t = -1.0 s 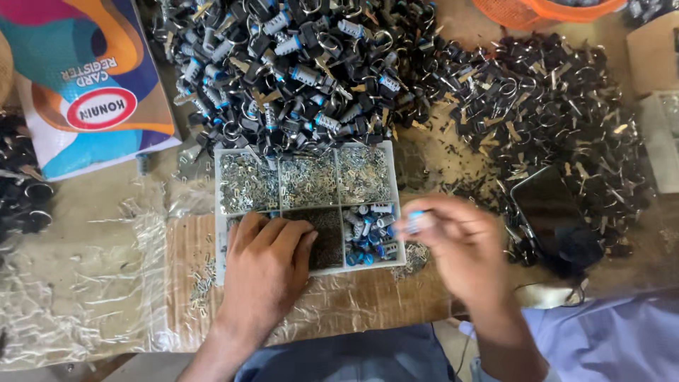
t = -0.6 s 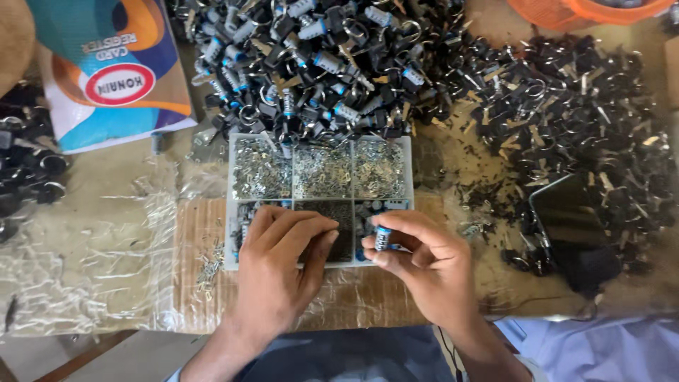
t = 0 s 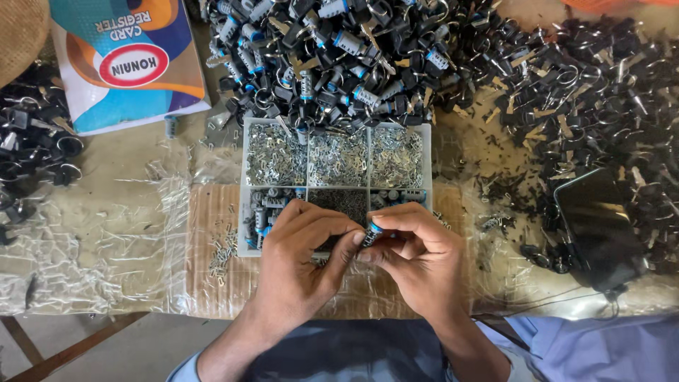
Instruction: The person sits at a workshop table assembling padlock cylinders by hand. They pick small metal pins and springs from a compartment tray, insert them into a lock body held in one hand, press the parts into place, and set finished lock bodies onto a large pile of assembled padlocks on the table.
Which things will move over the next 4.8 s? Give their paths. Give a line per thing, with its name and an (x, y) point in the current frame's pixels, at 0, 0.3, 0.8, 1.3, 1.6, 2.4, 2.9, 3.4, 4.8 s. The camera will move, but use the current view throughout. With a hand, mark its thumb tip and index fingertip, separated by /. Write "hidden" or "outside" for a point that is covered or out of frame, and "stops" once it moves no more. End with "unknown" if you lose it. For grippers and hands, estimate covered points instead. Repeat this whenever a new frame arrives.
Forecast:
grey lock cylinder with blue cap: (371, 235) (370, 233) (363, 235) (362, 225) (363, 226) (367, 236) (363, 235) (363, 222) (416, 274)
left hand: (358, 237)/(354, 229) (356, 244)/(355, 232) (351, 249)/(351, 237) (337, 222)/(327, 219) (342, 234)/(343, 219) (351, 240)/(344, 224) (349, 233)/(341, 216) (332, 226)/(331, 211) (304, 250)/(317, 234)
right hand: (367, 248)/(376, 221) (368, 252)/(376, 223) (358, 253)/(365, 225) (358, 244)/(365, 209) (360, 243)/(370, 211) (357, 251)/(372, 229) (357, 248)/(371, 232) (361, 239)/(372, 208) (409, 287)/(426, 259)

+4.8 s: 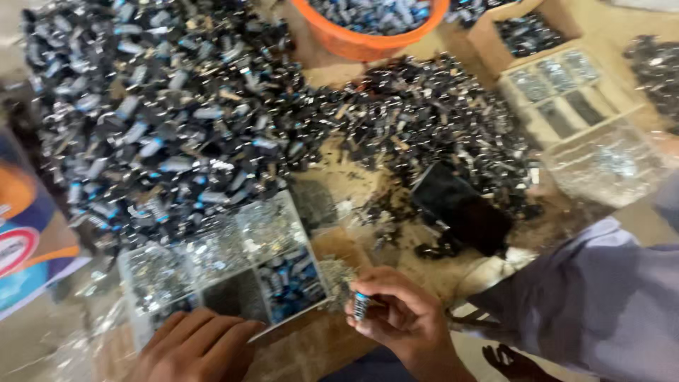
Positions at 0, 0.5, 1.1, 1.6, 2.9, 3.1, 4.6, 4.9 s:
grey lock cylinder with blue cap: (361, 306) (393, 362) (369, 347) (400, 348) (298, 347) outside hidden (234, 301)
pink water bottle: (445, 328) (445, 328) (445, 328) (445, 328) (445, 328) (445, 328) (445, 328) (489, 345)
left hand: (254, 337)/(259, 315) (390, 132)/(387, 123) (373, 135)/(380, 128) outside (296, 364)/(282, 355) outside (230, 303)/(215, 287) (229, 312)/(218, 299)
right hand: (361, 322)/(362, 288) (392, 373)/(399, 344) (368, 370)/(371, 336) (399, 370)/(402, 331) outside/(355, 338) outside/(344, 363) (479, 369)/(509, 340) (479, 333)/(524, 306)

